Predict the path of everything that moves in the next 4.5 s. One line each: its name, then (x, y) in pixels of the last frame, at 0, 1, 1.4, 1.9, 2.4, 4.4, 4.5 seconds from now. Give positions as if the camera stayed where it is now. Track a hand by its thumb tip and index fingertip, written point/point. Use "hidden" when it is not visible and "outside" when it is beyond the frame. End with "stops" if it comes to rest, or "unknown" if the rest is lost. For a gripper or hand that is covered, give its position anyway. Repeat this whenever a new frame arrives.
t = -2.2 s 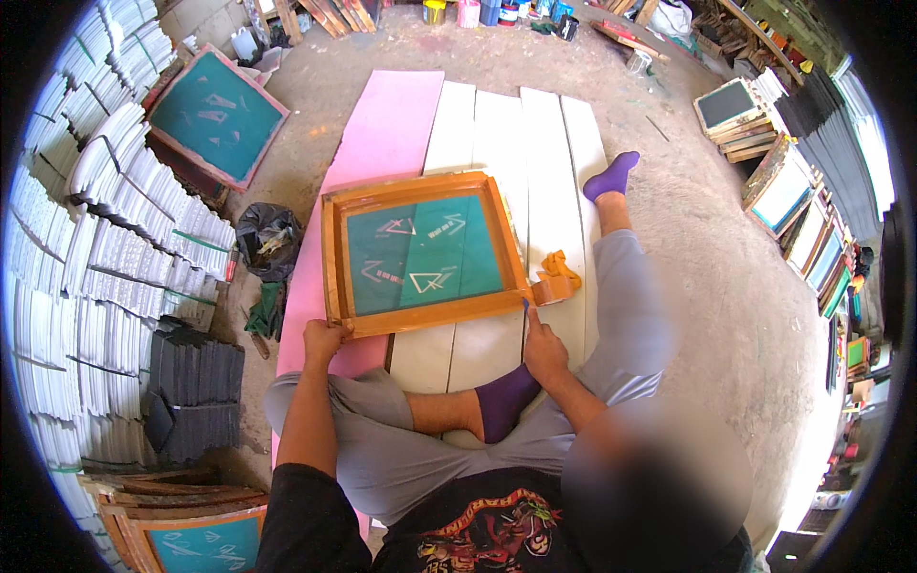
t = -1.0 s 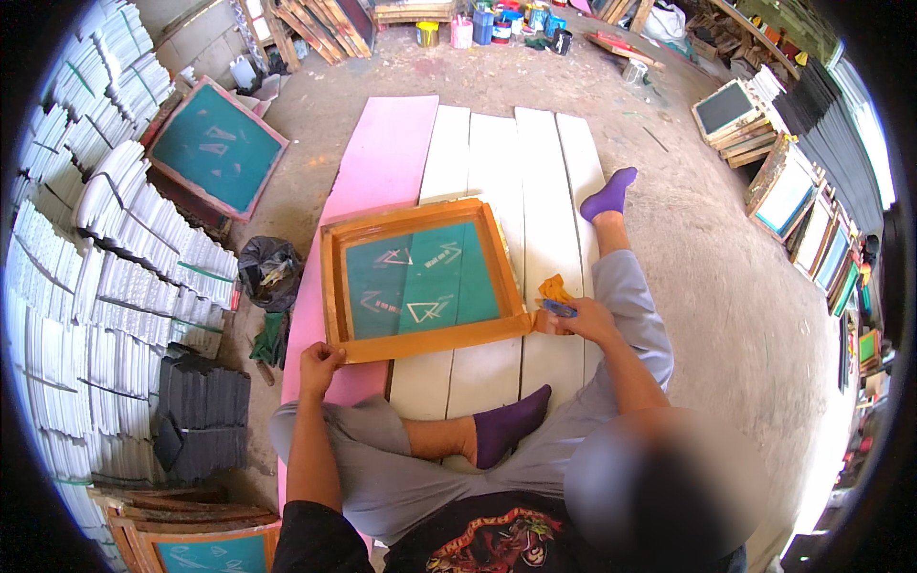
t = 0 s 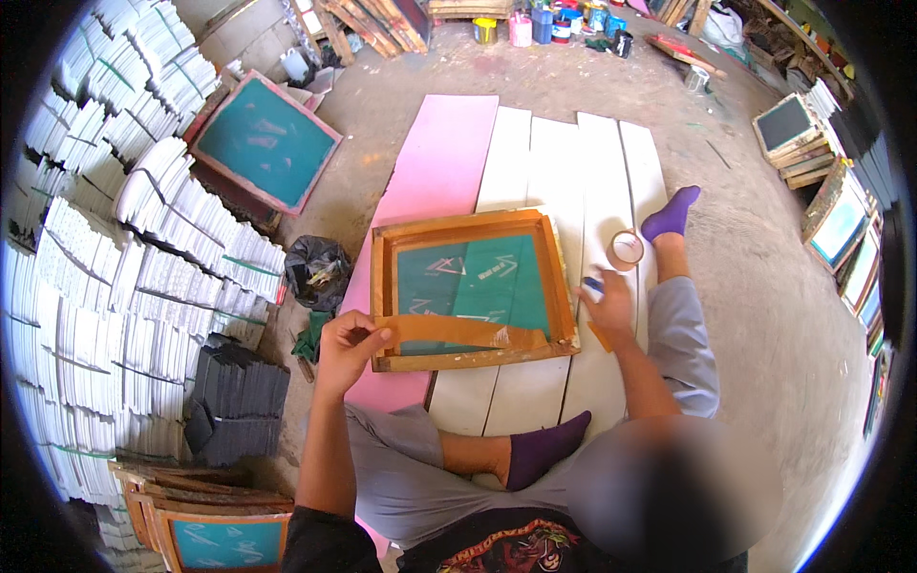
blue utility knife: (593, 285) (611, 296) stops
strip of brown tape: (461, 331) (430, 310) (448, 302) (457, 311) (463, 330) stops
left hand: (382, 338)/(371, 340) (293, 305)/(280, 302) (301, 308)/(296, 307) (337, 325)/(332, 316) (363, 334)/(363, 330) (373, 351)/(370, 346) (375, 353)/(372, 348)
right hand: (567, 296)/(590, 267) (545, 332)/(545, 329) (596, 291)/(595, 285) (591, 291)/(592, 284) (579, 313)/(581, 310) (561, 323)/(561, 317) (562, 324)/(561, 318)

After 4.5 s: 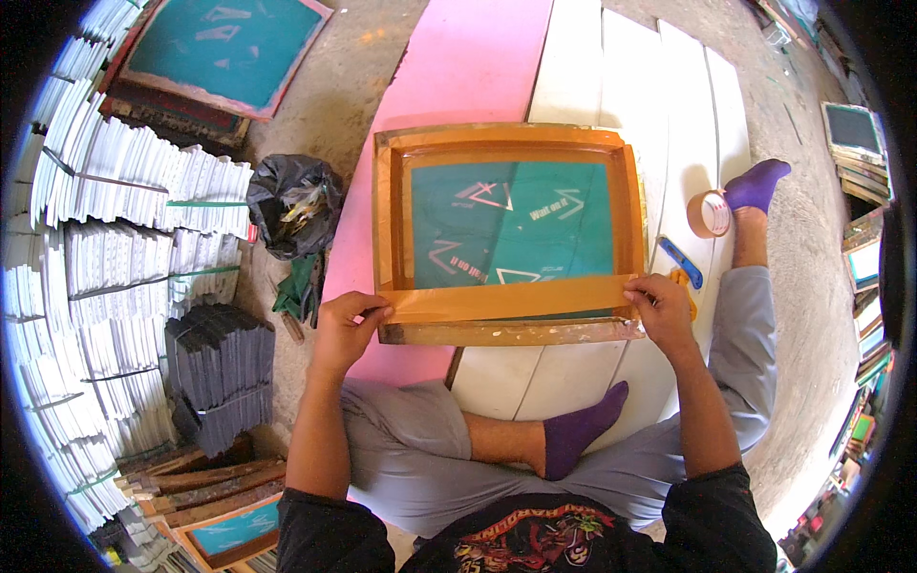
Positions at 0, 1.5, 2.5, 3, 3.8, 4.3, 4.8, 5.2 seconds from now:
strip of brown tape: (507, 298) (511, 342) stops
left hand: (387, 312)/(382, 304) (393, 339)/(399, 334) (394, 334)/(404, 324) (397, 329)/(403, 324) (396, 331)/(402, 327) (395, 332)/(398, 329) stops
right hand: (631, 294)/(632, 286) (634, 327)/(629, 319) (632, 324)/(626, 317) (632, 330)/(626, 318) (632, 331)/(625, 319) (629, 327)/(627, 323) (630, 329)/(626, 325) (629, 327)/(631, 329)

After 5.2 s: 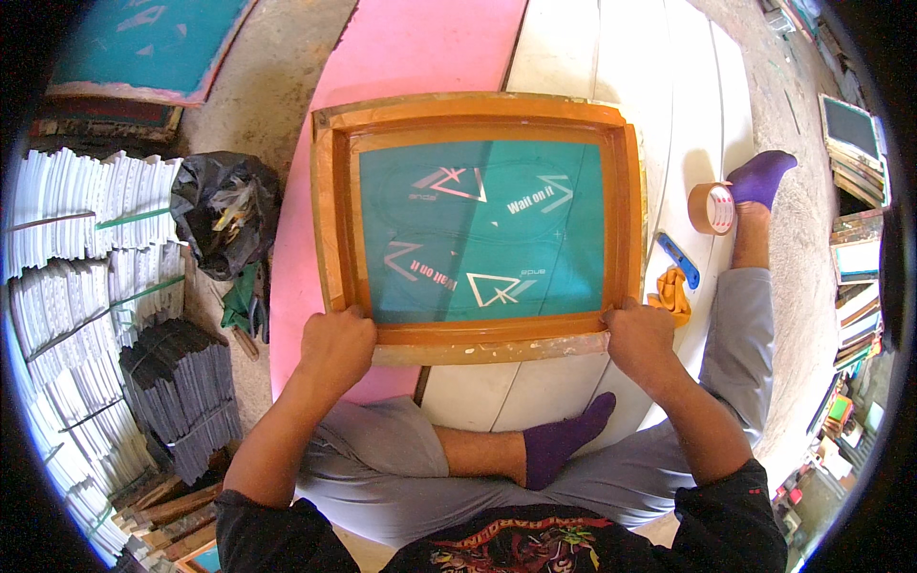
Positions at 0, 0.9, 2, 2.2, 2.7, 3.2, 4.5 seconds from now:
left hand: (354, 342)/(353, 342) (361, 323)/(361, 320) (433, 360)/(416, 315) (425, 364)/(408, 315) (412, 349)/(407, 310) (340, 279)/(332, 271) (351, 280)/(337, 276)
right hand: (617, 329)/(619, 330) (611, 308)/(611, 308) (597, 307)/(586, 295) (598, 320)/(591, 295) (568, 349)/(572, 311) (470, 358)/(477, 318) (382, 364)/(386, 317)

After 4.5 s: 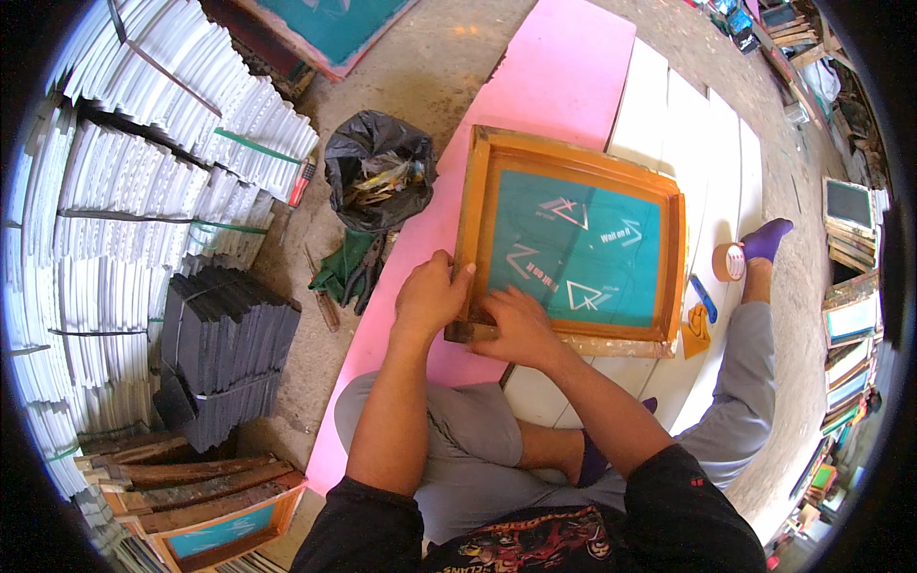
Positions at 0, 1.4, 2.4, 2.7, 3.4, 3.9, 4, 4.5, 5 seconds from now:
left hand: (470, 268)/(447, 267) (463, 269)/(441, 261) (630, 366)/(628, 328) (629, 364)/(626, 332) (646, 359)/(639, 337) (650, 356)/(639, 324) (651, 352)/(643, 313) stops
right hand: (475, 350)/(483, 311) (495, 354)/(506, 323) (674, 340)/(681, 316) (668, 349)/(672, 329) (663, 350)/(669, 329) (661, 348)/(669, 327) (661, 349)/(668, 326) stops

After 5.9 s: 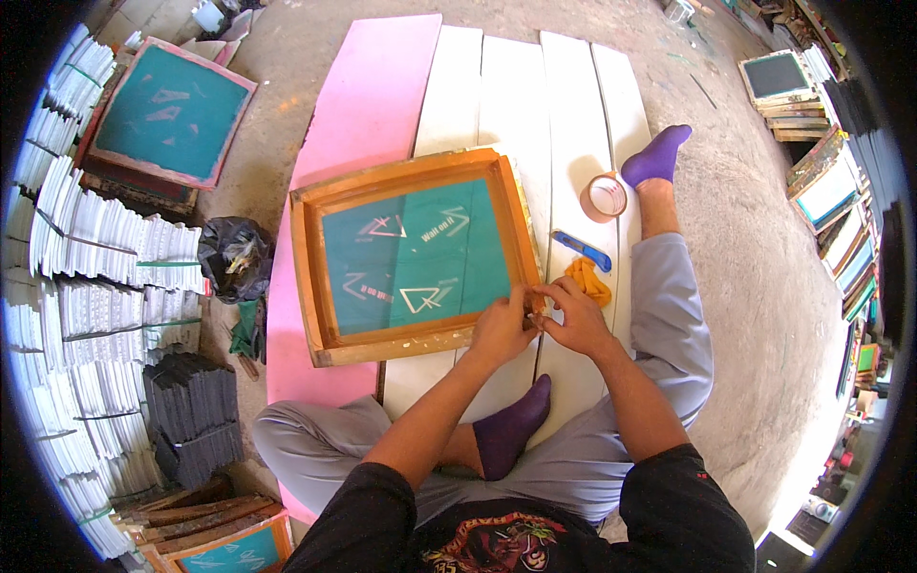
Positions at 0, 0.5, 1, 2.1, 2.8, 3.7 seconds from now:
left hand: (537, 329)/(524, 292) (514, 336)/(512, 298) (485, 345)/(471, 323) (331, 317)/(328, 330) (328, 314)/(324, 326) (379, 363)/(370, 343)
right hand: (541, 319)/(541, 289) (532, 333)/(527, 298) (528, 323)/(526, 309) (360, 372)/(360, 346) (356, 376)/(356, 351) (513, 335)/(517, 307)

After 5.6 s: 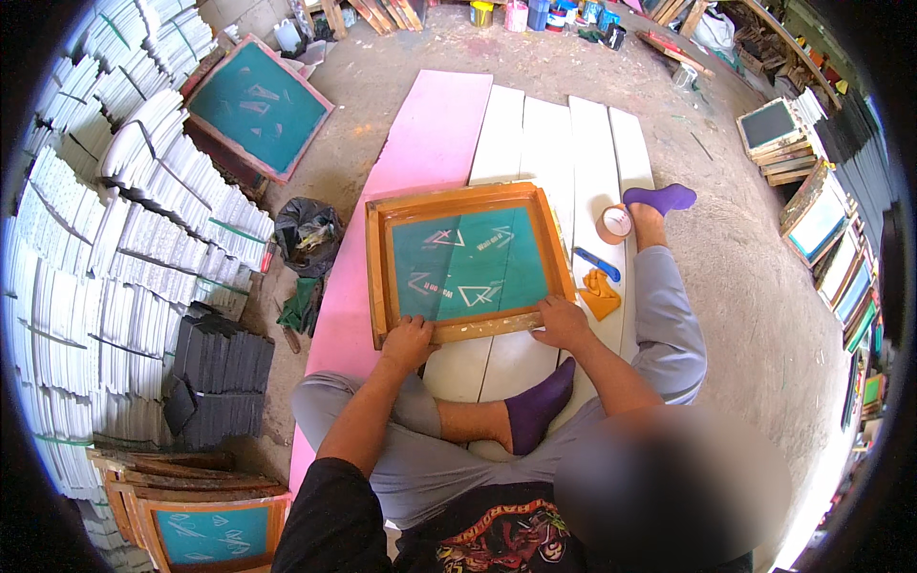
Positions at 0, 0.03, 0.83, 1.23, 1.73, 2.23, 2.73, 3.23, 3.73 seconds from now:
roll of brown packing tape: (613, 223) (613, 223) (613, 223) (605, 228) (587, 211) (547, 274) (520, 292) (493, 325) (561, 330)
left hand: (435, 350)/(427, 330) (436, 350)/(427, 330) (471, 348)/(465, 324) (517, 335)/(513, 316) (534, 304)/(529, 287) (545, 255)/(532, 236) (516, 270)/(504, 267) (444, 307)/(442, 313) (402, 340)/(405, 349)
right hand: (535, 334)/(541, 311) (536, 334)/(541, 311) (561, 269)/(569, 259) (611, 205)/(627, 212) (593, 204)/(594, 204) (540, 255)/(536, 251) (495, 315)/(527, 278) (489, 342)/(490, 301) (557, 351)/(558, 316)

